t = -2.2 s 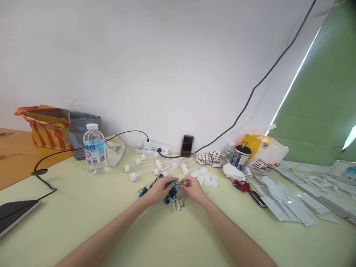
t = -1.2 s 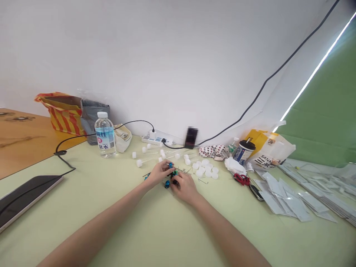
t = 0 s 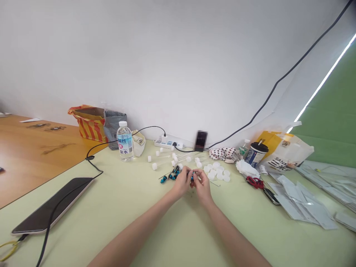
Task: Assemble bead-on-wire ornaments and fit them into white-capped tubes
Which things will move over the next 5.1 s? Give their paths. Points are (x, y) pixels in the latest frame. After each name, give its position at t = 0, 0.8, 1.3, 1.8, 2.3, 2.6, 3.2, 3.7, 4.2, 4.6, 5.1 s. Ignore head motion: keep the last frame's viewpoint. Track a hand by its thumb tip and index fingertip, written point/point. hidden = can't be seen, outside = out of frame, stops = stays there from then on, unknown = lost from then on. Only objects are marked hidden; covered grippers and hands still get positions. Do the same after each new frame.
left hand: (193, 173)/(192, 175) (189, 173)/(189, 185) (188, 171)/(189, 180) (188, 172)/(187, 179) (186, 172)/(186, 179) stops
right hand: (194, 174)/(194, 173) (191, 178)/(191, 177) (191, 177)/(190, 174) (192, 176)/(192, 174) (189, 179)/(190, 176) (191, 176)/(191, 173) (189, 178)/(190, 173) (190, 177)/(191, 174) (192, 174)/(191, 174) (190, 178)/(190, 173) (192, 173)/(190, 175)

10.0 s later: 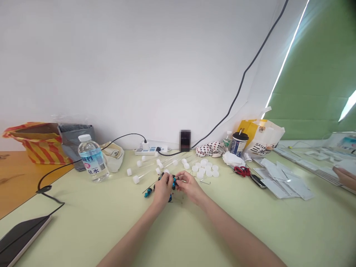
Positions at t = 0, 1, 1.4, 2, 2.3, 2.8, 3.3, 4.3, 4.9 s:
left hand: (171, 177)/(170, 184) (171, 176)/(170, 184) (172, 176)/(170, 184) (176, 173)/(173, 183) (174, 173)/(173, 184) (173, 177)/(167, 186) (168, 186)/(167, 185) (172, 188)/(171, 183) (173, 177)/(175, 175)
right hand: (176, 178)/(177, 178) (177, 178)/(176, 178) (177, 178)/(178, 180) (176, 178)/(177, 180) (174, 182)/(175, 182) (180, 180)/(179, 180) (185, 183)/(181, 181) (176, 185)/(174, 183) (172, 173)/(173, 175)

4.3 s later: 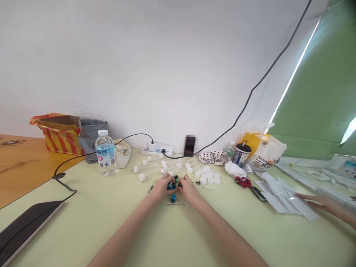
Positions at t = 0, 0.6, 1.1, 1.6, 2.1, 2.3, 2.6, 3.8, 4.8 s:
blue and green bead-on-wire ornament: (171, 185) (176, 182) (178, 180) (176, 181) (175, 183) (175, 183) (175, 183) (173, 186) (173, 185)
left hand: (176, 189)/(175, 184) (178, 178)/(179, 177) (180, 178)/(179, 178) (177, 175)/(177, 181) (175, 175)/(173, 183) (174, 175)/(174, 185) (174, 176)/(174, 183) (171, 173)/(172, 183) (169, 174)/(169, 182)
right hand: (179, 188)/(178, 185) (178, 174)/(178, 177) (180, 174)/(180, 179) (177, 177)/(179, 176) (177, 178)/(177, 177) (177, 177)/(177, 178) (177, 176)/(177, 178) (173, 180)/(174, 179) (174, 181)/(175, 179)

